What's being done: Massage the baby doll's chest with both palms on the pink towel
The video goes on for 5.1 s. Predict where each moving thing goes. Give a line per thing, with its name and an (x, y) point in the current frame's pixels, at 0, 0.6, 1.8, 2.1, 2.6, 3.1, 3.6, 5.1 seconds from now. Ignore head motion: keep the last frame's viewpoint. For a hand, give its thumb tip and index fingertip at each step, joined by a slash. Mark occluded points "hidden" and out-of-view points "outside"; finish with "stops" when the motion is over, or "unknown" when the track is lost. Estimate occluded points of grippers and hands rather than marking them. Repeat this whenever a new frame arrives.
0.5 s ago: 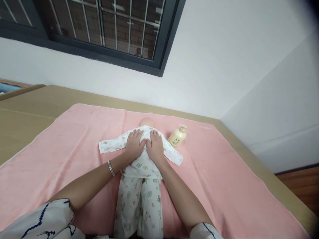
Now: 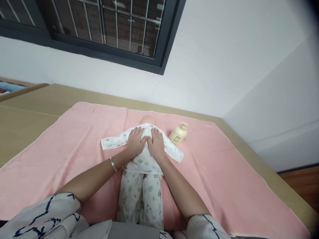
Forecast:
left hand: (144, 136)/(144, 129) (144, 137)/(146, 130) (145, 136)/(147, 129) (144, 133)/(143, 127) (156, 130)/(156, 122) (146, 114)/(150, 111) (151, 112)/(155, 111) (149, 122)/(162, 121)
right hand: (149, 136)/(151, 128) (149, 136)/(151, 129) (151, 133)/(152, 128) (147, 140)/(148, 132) (165, 138)/(162, 129) (141, 142)/(142, 130) (145, 140)/(144, 129) (141, 139)/(143, 122)

